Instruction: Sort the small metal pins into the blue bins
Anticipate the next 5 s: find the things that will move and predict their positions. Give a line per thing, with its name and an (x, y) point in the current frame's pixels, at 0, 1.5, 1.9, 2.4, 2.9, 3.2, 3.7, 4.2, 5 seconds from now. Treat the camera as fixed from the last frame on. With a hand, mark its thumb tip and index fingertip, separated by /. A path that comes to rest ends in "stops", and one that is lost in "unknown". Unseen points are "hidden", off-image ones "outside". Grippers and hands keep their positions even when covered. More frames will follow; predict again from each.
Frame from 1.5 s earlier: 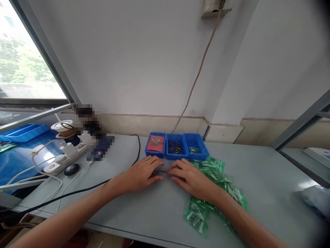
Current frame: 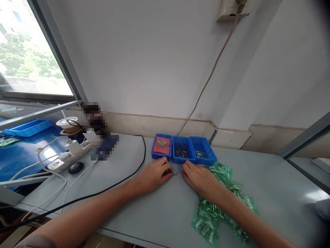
small metal pin: (180, 173) (184, 165) (180, 167) (179, 168) (180, 168) (179, 168) (179, 168) (179, 169) (192, 160)
right hand: (187, 171)/(186, 175) (188, 167)/(183, 164) (180, 177)/(178, 175) (181, 175)/(179, 179) (181, 175)/(178, 180) (181, 176)/(178, 179) (180, 176)/(178, 177) (180, 177)/(178, 180) (195, 160)/(192, 160)

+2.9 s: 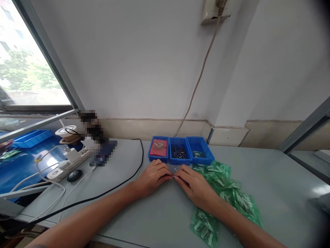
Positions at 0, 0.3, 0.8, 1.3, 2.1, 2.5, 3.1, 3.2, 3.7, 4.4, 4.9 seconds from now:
small metal pin: (176, 169) (176, 169) (176, 169) (175, 170) (187, 160) (186, 158) (188, 156) (190, 154) (193, 154) (177, 175) (187, 165)
bunch of small metal pins: (173, 176) (173, 177) (173, 177) (172, 178) (172, 175) (172, 172) (170, 170) (171, 171) (172, 173) (174, 176) (171, 172)
left hand: (172, 177)/(171, 177) (172, 176)/(170, 177) (171, 176)/(169, 176) (172, 178)/(170, 178) (171, 175)/(169, 175) (170, 172)/(169, 173) (168, 171)/(168, 172) (168, 171)/(168, 172) (170, 173)/(170, 174) (172, 176)/(172, 176) (168, 171)/(168, 172)
right hand: (177, 177)/(175, 181) (178, 177)/(175, 181) (177, 177)/(175, 179) (177, 178)/(175, 181) (190, 160)/(188, 161) (188, 158)/(185, 166) (189, 156)/(191, 168) (191, 154)/(197, 167) (194, 153)/(191, 156) (178, 174)/(179, 179) (188, 158)/(191, 167)

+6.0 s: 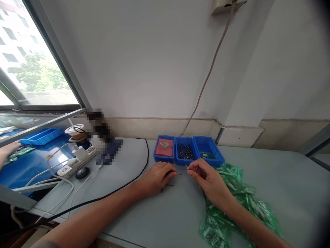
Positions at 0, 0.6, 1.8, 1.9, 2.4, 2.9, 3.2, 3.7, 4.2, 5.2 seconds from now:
small metal pin: (187, 167) (187, 164) (182, 179) (182, 178) (187, 167) (195, 163) (194, 161) (190, 167) (189, 164) (194, 163)
bunch of small metal pins: (179, 174) (179, 174) (179, 178) (178, 178) (169, 185) stops
left hand: (175, 173)/(175, 175) (175, 173)/(175, 176) (177, 177)/(177, 178) (177, 178)/(177, 178) (175, 172)/(175, 173) (174, 173)/(175, 173) (174, 173)/(178, 171) (170, 172)/(179, 170) (169, 172)/(175, 173) (170, 172)/(176, 173)
right hand: (188, 169)/(189, 172) (189, 166)/(185, 170) (184, 178)/(181, 181) (182, 178)/(181, 183) (189, 167)/(183, 168) (196, 159)/(197, 166) (194, 160)/(189, 160) (189, 168)/(191, 170) (191, 164)/(187, 167) (193, 160)/(195, 172)

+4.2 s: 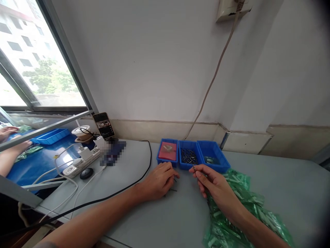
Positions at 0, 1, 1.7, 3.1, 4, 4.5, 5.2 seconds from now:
left hand: (173, 176)/(179, 178) (173, 177)/(180, 178) (180, 182)/(181, 179) (175, 175)/(181, 175) stops
right hand: (196, 169)/(191, 172) (197, 165)/(200, 178) (196, 166)/(191, 164) (193, 171)/(193, 174) (195, 168)/(194, 171) (195, 169)/(194, 171) (192, 172)/(195, 175)

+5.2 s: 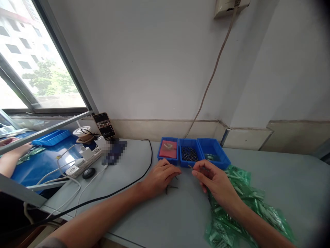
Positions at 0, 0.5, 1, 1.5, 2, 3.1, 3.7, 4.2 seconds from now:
small metal pin: (190, 167) (198, 161) (186, 176) (194, 170) (200, 168) (197, 163) stops
left hand: (177, 174)/(181, 173) (180, 178)/(184, 179) (179, 179)/(186, 179) (183, 186)/(179, 177) (182, 190)/(174, 176) (179, 183)/(179, 176) stops
right hand: (192, 169)/(195, 172) (199, 159)/(203, 171) (188, 173)/(186, 176) (194, 170)/(197, 179) (199, 162)/(206, 174) (199, 163)/(196, 158) (196, 164)/(200, 169) (199, 162)/(196, 170)

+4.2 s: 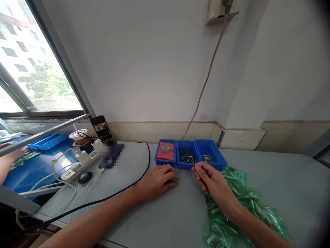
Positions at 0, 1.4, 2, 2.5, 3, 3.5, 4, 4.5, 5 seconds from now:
left hand: (176, 184)/(178, 180) (176, 182)/(175, 177) (175, 183)/(170, 179) (177, 185)/(178, 181) stops
right hand: (195, 164)/(193, 171) (191, 169)/(192, 171) (194, 164)/(193, 161) (188, 177)/(185, 178) (184, 190)/(176, 186) (183, 191)/(177, 189) (183, 189)/(176, 188) (182, 190)/(178, 192) (183, 189)/(176, 187)

